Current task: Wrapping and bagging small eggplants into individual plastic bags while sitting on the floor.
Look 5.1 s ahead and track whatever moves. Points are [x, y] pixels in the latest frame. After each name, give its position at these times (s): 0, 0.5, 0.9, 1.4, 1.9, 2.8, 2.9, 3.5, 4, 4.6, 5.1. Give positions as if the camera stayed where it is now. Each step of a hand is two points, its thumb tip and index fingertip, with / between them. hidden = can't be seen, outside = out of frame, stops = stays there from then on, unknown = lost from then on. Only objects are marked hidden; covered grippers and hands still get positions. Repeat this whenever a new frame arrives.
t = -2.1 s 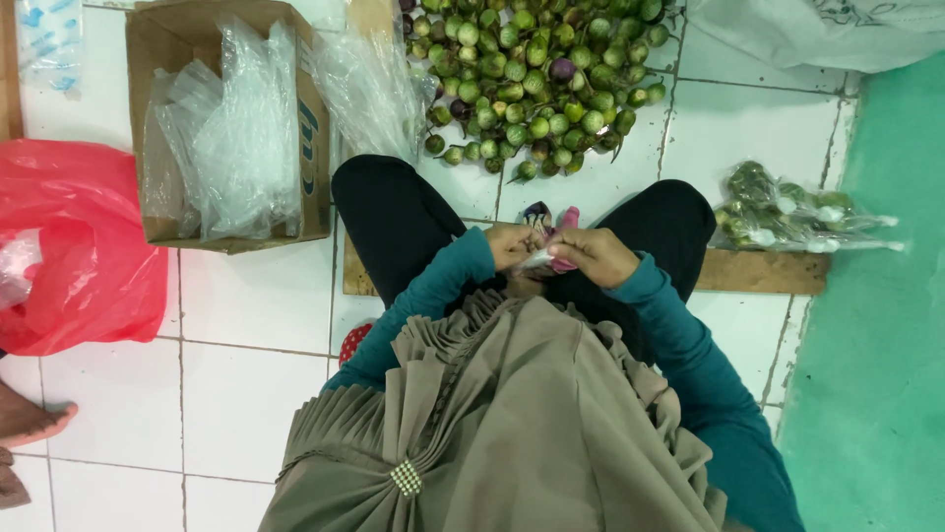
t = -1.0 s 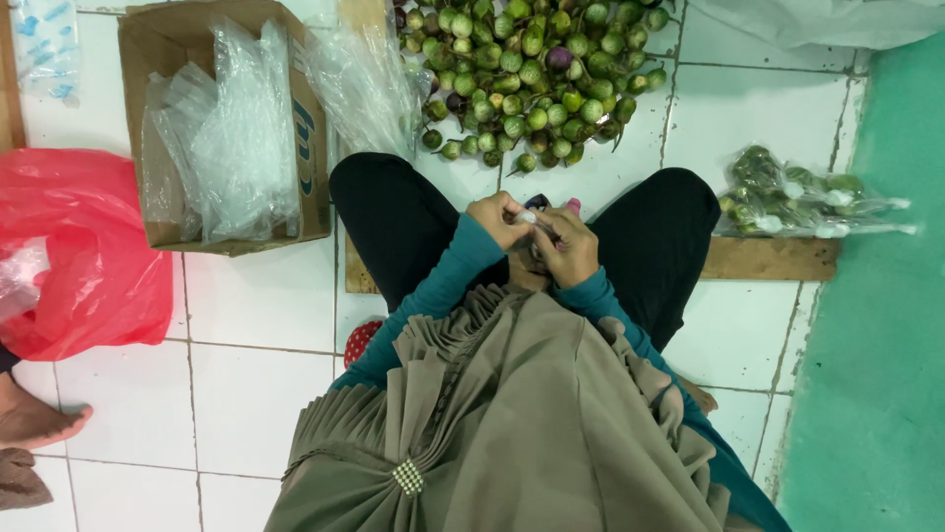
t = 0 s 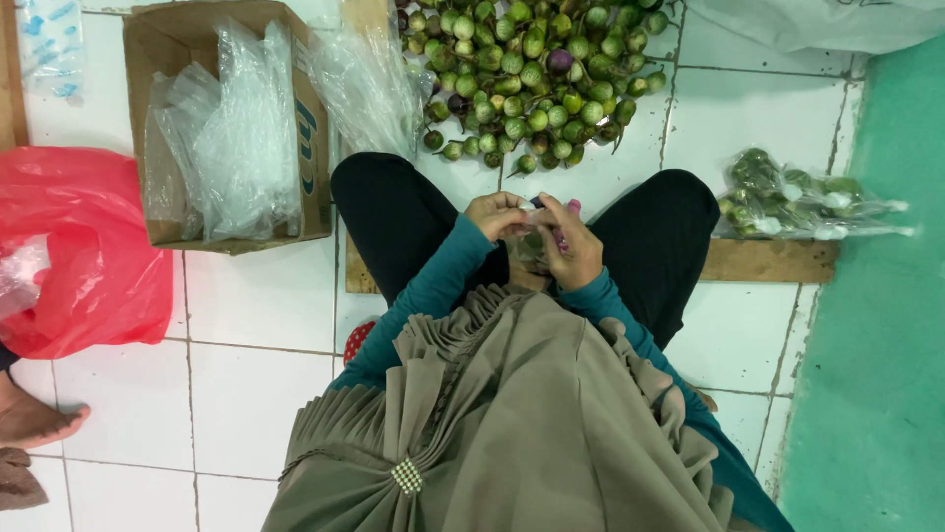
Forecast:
knotted clear bag of eggplants: [529, 244] [534, 244] [547, 240] [586, 223] [690, 200] [768, 144] [776, 146] [800, 153] stops
pink patterned cloth: [564, 216] [564, 216] [564, 216] [564, 216] [564, 216] [564, 216] [584, 219] [644, 230] [551, 199] [458, 156] [513, 176]
left hand: [529, 215]/[527, 209] [528, 221]/[539, 211] [549, 215]/[565, 206] [616, 204]/[614, 204] [739, 184]/[736, 180] [740, 179]/[751, 170] [717, 171]/[737, 161] [543, 205]/[546, 201] [544, 201]/[538, 187] [537, 207]/[538, 200] [572, 234]/[580, 206]
right hand: [538, 223]/[541, 194] [539, 220]/[544, 208] [576, 210]/[584, 210] [653, 212]/[658, 201] [792, 189]/[807, 173] [798, 171]/[801, 159] [785, 169]/[787, 155] [565, 209]/[572, 186] [564, 203]/[566, 172] [623, 188]/[628, 170] [584, 213]/[585, 204]

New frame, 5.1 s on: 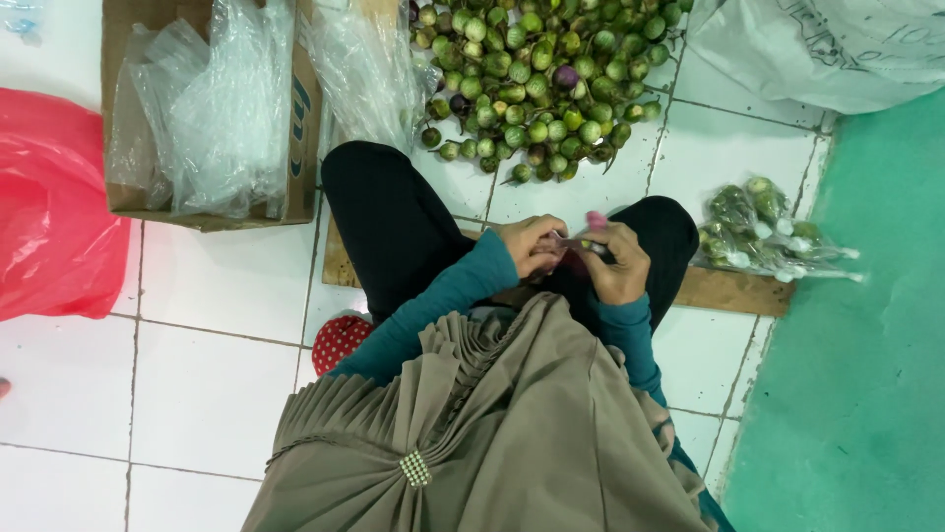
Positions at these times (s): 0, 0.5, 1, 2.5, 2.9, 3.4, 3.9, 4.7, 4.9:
pink patterned cloth: [576, 241] [548, 220] [546, 234] [561, 246] [583, 229] [577, 225] [571, 232] [558, 232] [595, 244]
left hand: [560, 260]/[571, 234] [526, 218]/[538, 208] [529, 234]/[537, 217] [502, 226]/[495, 214] [481, 205]/[481, 187] [520, 215]/[528, 196] [532, 209]/[535, 201] [541, 160]/[546, 150] [562, 179]/[567, 167]
right hand: [577, 243]/[581, 234] [538, 273]/[534, 263] [571, 226]/[560, 245] [589, 255]/[588, 256] [641, 236]/[631, 237] [568, 268]/[567, 249] [568, 272]/[570, 255] [545, 297]/[572, 306] [599, 274]/[602, 259]

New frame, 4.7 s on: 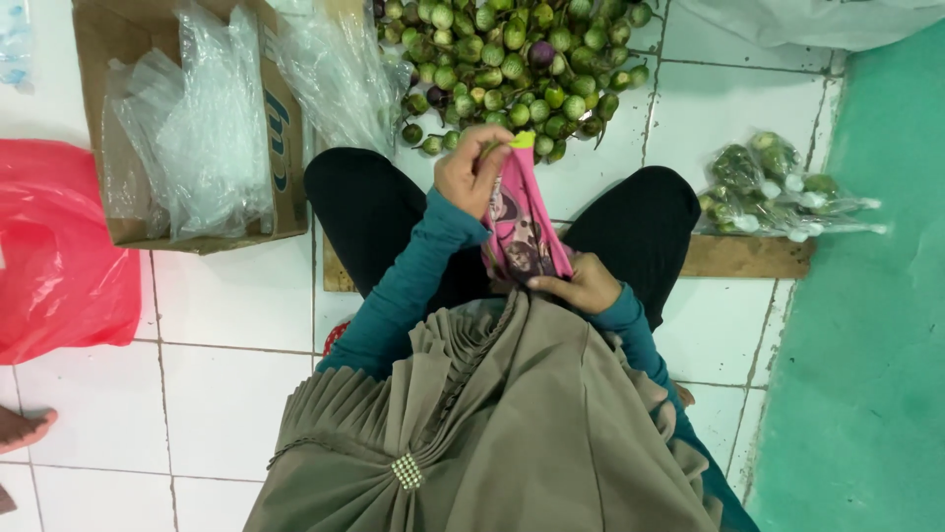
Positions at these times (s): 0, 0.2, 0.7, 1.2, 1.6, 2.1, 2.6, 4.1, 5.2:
pink patterned cloth: [520, 222] [553, 229] [653, 255] [640, 261] [645, 263] [561, 228] [535, 216] [523, 206] [522, 202]
small green eggplant: hidden hidden hidden hidden [549, 131] [494, 206] [501, 202] stops
left hand: [506, 147]/[508, 136] [537, 162]/[541, 148] [570, 118]/[572, 104] [563, 115]/[569, 103] [563, 134]/[546, 102] [503, 222]/[486, 185] [511, 218]/[500, 183] [511, 209]/[497, 183] [506, 215]/[484, 168]
right hand: [534, 284]/[563, 290] [581, 257]/[582, 241] [765, 272]/[718, 276] [725, 277]/[687, 286] [715, 251]/[688, 252] [544, 227]/[557, 212] [516, 233]/[528, 224] [521, 214]/[519, 205] [525, 206]/[528, 209]

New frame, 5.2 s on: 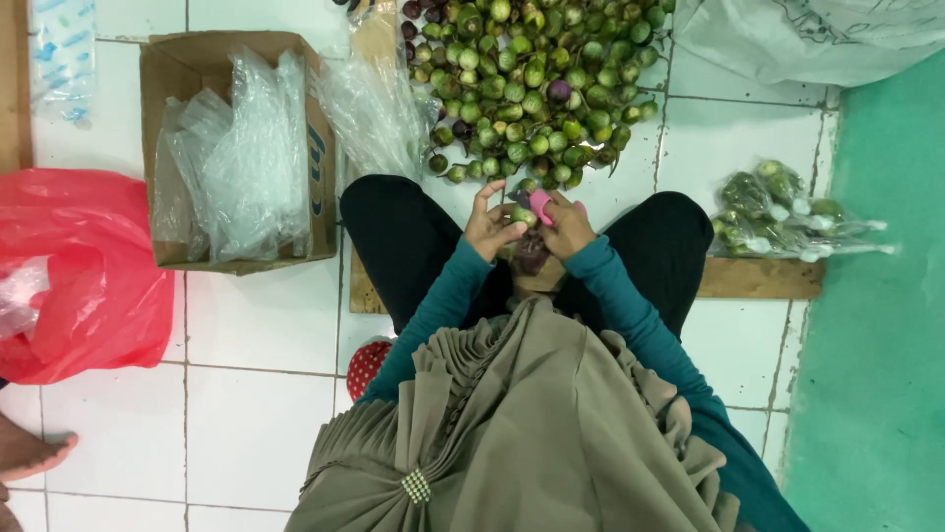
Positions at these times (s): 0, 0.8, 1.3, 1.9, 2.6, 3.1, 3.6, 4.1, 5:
pink patterned cloth: [539, 216] [542, 222] [536, 210] [537, 215] [529, 231] [528, 225] [519, 223] [517, 221] [532, 210]
small green eggplant: [521, 216] [517, 209] [513, 198] [510, 205] [501, 198] [504, 207] [491, 190] [495, 188] [506, 204]
left hand: [525, 227]/[504, 182] [511, 201]/[513, 207] [514, 202]/[504, 197] [509, 194]/[507, 205] [503, 198]/[493, 183] [512, 213]/[505, 190] [490, 192]/[483, 178] [494, 182]/[495, 169] [497, 193]/[505, 180]
right hand: [542, 219]/[545, 222] [537, 222]/[540, 229] [535, 219]/[540, 216] [532, 229]/[532, 229] [525, 245]/[528, 242] [523, 235]/[527, 217] [515, 242]/[518, 234] [510, 230]/[516, 220] [523, 222]/[530, 217]

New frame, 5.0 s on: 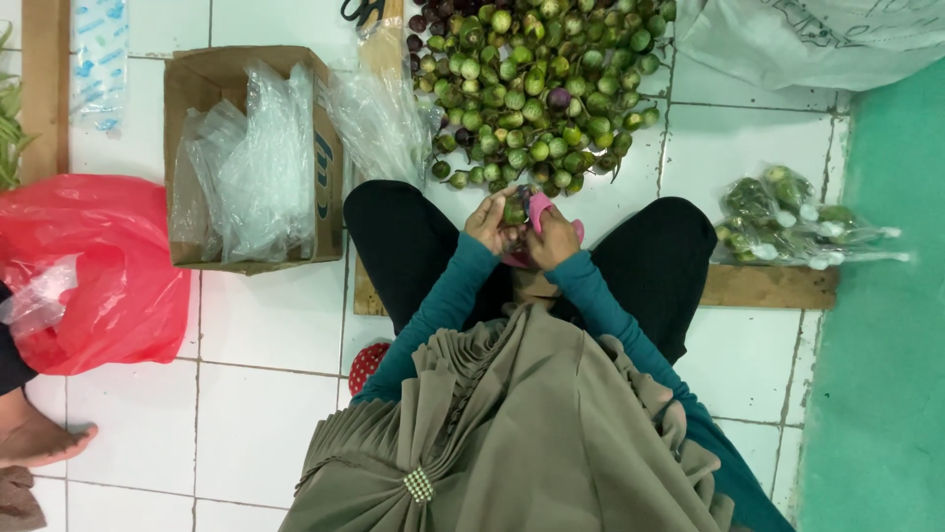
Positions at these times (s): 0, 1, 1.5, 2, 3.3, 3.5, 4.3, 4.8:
pink patterned cloth: [539, 217] [529, 235] [521, 239] [525, 229] [550, 232] [543, 227] [537, 228] [528, 232]
left hand: [502, 199]/[511, 188] [514, 194]/[506, 191] [524, 190]/[520, 200] [523, 184]/[533, 201] [532, 218]/[529, 205] [533, 226]/[525, 208] [529, 236]/[517, 207] [515, 246]/[500, 190]
right hand: [529, 228]/[537, 224] [529, 248]/[527, 251] [522, 247]/[522, 245] [532, 233]/[529, 231] [551, 234]/[553, 236] [550, 233]/[549, 235] [538, 243]/[540, 237] [533, 246]/[531, 245]

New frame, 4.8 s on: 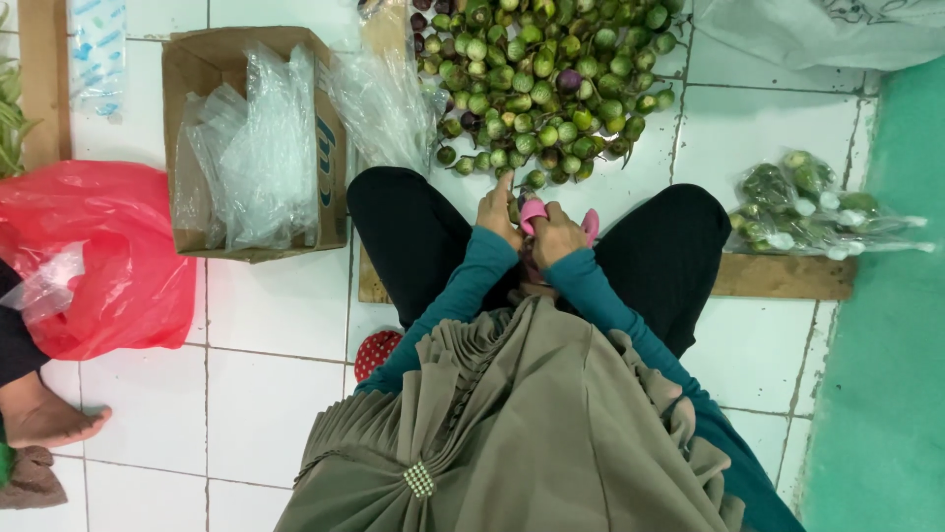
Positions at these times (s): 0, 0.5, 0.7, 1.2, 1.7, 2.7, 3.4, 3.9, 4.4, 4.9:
pink patterned cloth: [534, 217] [529, 221] [524, 226] [529, 215] [541, 227] [558, 224] [562, 241] [559, 248] [578, 252] [553, 234]
small green eggplant: [515, 211] [516, 208] [503, 204] [511, 211] [523, 217] [549, 202] [534, 244] [541, 251] [552, 235] [533, 228]
small clear plastic bag: hidden hidden hidden hidden [386, 92] [448, 144] [525, 212] [521, 216] [543, 233] [532, 234]
left hand: [521, 231]/[506, 173] [525, 231]/[499, 163] [514, 213]/[484, 178] [506, 204]/[512, 192] [423, 131]/[419, 103] [490, 177]/[485, 178] [519, 210]/[518, 203] [505, 200]/[507, 193] [526, 214]/[538, 197] [528, 223]/[541, 196]
right hand: [539, 231]/[538, 230] [537, 231]/[535, 234] [527, 238]/[528, 235] [515, 204]/[522, 199] [536, 215]/[548, 211] [566, 202]/[580, 198] [536, 253]/[537, 238] [537, 254]/[551, 254] [561, 246]/[572, 234] [542, 230]/[545, 230]

